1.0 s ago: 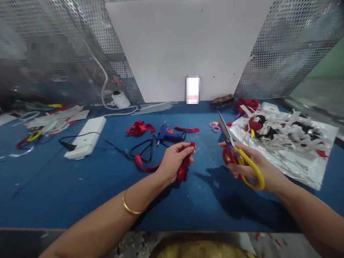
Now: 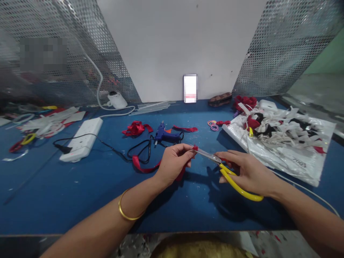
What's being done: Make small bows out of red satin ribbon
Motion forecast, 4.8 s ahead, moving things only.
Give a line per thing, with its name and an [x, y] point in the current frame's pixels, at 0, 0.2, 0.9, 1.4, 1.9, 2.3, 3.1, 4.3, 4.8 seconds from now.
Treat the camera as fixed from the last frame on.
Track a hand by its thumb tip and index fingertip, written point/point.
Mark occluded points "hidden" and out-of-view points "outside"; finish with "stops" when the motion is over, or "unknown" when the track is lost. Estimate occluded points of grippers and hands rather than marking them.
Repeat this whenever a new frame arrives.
long red satin ribbon: [181, 173] [181, 174] [180, 174] [179, 173] [180, 174] [180, 172] [180, 175] [158, 169] [158, 170]
scissors with yellow and red handles: [227, 170] [227, 170] [229, 171] [229, 170] [228, 170] [228, 168] [227, 167] [226, 160] [226, 160]
left hand: [198, 151]/[197, 152] [199, 151]/[197, 153] [200, 152]/[196, 155] [197, 150]/[196, 151] [199, 154]/[199, 156] [197, 151]/[196, 155] [201, 155]/[200, 158] [212, 192]/[214, 192] [213, 184]/[213, 183]
right hand: [219, 180]/[213, 158] [219, 179]/[213, 159] [222, 178]/[215, 161] [222, 176]/[215, 158] [221, 179]/[214, 158] [220, 176]/[215, 158] [219, 172]/[216, 156] [175, 149]/[176, 150] unknown

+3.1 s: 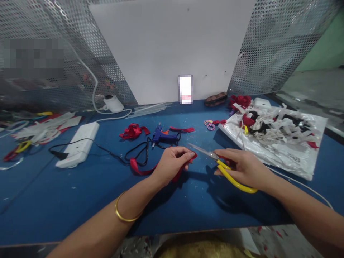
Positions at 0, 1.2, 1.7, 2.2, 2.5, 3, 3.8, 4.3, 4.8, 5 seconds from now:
long red satin ribbon: [177, 176] [156, 171] [156, 172] [196, 178] [194, 169] [205, 136] [205, 141] [204, 139] [204, 150] [203, 150]
left hand: [197, 155]/[197, 158] [210, 191]/[212, 191] [209, 183]/[210, 182] [217, 165]/[213, 143] [214, 147]/[206, 130] [201, 141]/[198, 145] [204, 150]/[200, 152] [199, 145]/[198, 145] [201, 152]/[200, 156] [200, 151]/[201, 154]
right hand: [216, 171]/[213, 155] [173, 150]/[174, 151] unknown

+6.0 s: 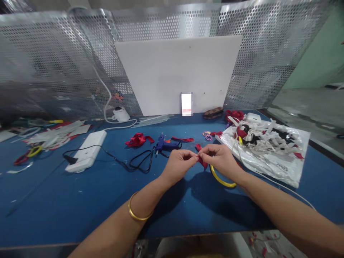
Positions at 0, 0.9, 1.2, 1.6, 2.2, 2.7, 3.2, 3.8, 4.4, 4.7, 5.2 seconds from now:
long red satin ribbon: [202, 160] [201, 161] [202, 160] [201, 158] [199, 156] [201, 153] [200, 152] [189, 164] [194, 150] [195, 152] [196, 158]
left hand: [200, 158]/[200, 162] [200, 158]/[200, 162] [200, 158]/[199, 162] [201, 157]/[201, 160] [196, 150]/[196, 156] [199, 151]/[196, 158] [198, 153]/[196, 153] [195, 147]/[203, 164] [197, 152]/[197, 153] [198, 154]/[199, 156] [196, 158]/[198, 159]
right hand: [202, 156]/[199, 159] [201, 156]/[199, 160] [200, 154]/[200, 158] [207, 144]/[207, 148] [202, 150]/[196, 150] [203, 146]/[208, 154] [203, 149]/[203, 152] [206, 154]/[201, 154] [204, 151]/[201, 149] [200, 153]/[199, 153] [200, 156]/[200, 159]

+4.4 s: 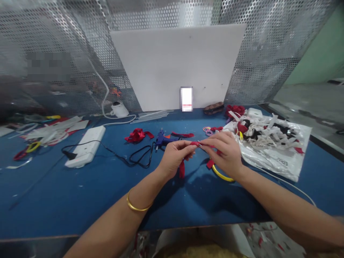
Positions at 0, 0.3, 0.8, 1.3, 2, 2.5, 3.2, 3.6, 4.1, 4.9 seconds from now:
long red satin ribbon: [195, 145] [195, 147] [196, 153] [197, 154] [197, 153] [191, 156] [192, 150] [195, 153] [197, 162] [203, 142]
left hand: [197, 147]/[197, 148] [198, 149]/[199, 150] [196, 153]/[198, 154] [197, 153]/[198, 154] [198, 150]/[198, 153] [196, 144]/[196, 154] [192, 141]/[192, 147] [199, 147]/[194, 153] [202, 152]/[197, 160] [199, 149]/[199, 155]
right hand: [204, 145]/[201, 144] [201, 147]/[199, 148] [200, 151]/[200, 153] [200, 150]/[200, 154] [200, 146]/[200, 151] [200, 150]/[199, 153] [202, 159]/[207, 167] [204, 143]/[197, 141] [199, 147]/[202, 154] [213, 128]/[221, 138]

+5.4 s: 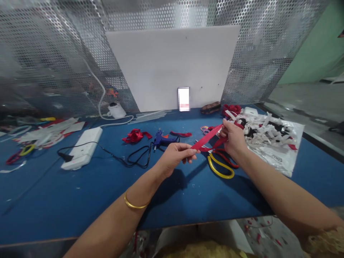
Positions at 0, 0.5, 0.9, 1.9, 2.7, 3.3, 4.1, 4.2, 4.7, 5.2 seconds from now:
long red satin ribbon: [206, 138] [195, 149] [188, 140] [193, 145] [197, 145] [192, 140] [188, 135] [185, 132] [184, 142] [186, 145]
left hand: [198, 150]/[198, 153] [198, 152]/[198, 157] [177, 130]/[182, 139] [191, 141]/[192, 144] [196, 148]/[203, 155] [193, 146]/[195, 140] [190, 143]/[188, 126] [186, 139]/[182, 121] [183, 138]/[177, 119] [184, 141]/[180, 120]
right hand: [222, 120]/[226, 129] [195, 148]/[196, 152] [197, 142]/[199, 147] [199, 142]/[202, 147] [203, 143]/[194, 143] [199, 142]/[197, 143] [196, 147]/[193, 143] [195, 150]/[192, 139] [199, 162]/[185, 162] [201, 169]/[180, 163]

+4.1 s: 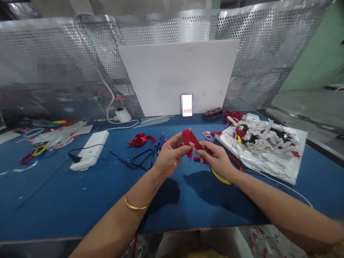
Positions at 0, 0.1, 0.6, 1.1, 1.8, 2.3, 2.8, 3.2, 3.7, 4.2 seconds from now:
long red satin ribbon: [191, 140] [188, 137] [187, 147] [189, 149] [192, 151] [203, 155] [206, 157] [194, 149] stops
left hand: [193, 148]/[190, 131] [189, 144]/[185, 127] [186, 143]/[180, 124] [187, 145]/[183, 125] [189, 151]/[189, 130] [195, 167]/[202, 145] [201, 181]/[213, 157] [193, 165]/[199, 138] [196, 160]/[197, 134] [194, 155]/[194, 134]
right hand: [198, 152]/[195, 148] [197, 154]/[194, 144] [201, 166]/[187, 165] [203, 173]/[183, 166] [207, 173]/[190, 163] [215, 149]/[206, 146] [210, 137]/[208, 142] [198, 152]/[199, 135] [199, 158]/[201, 135] [200, 162]/[197, 165]

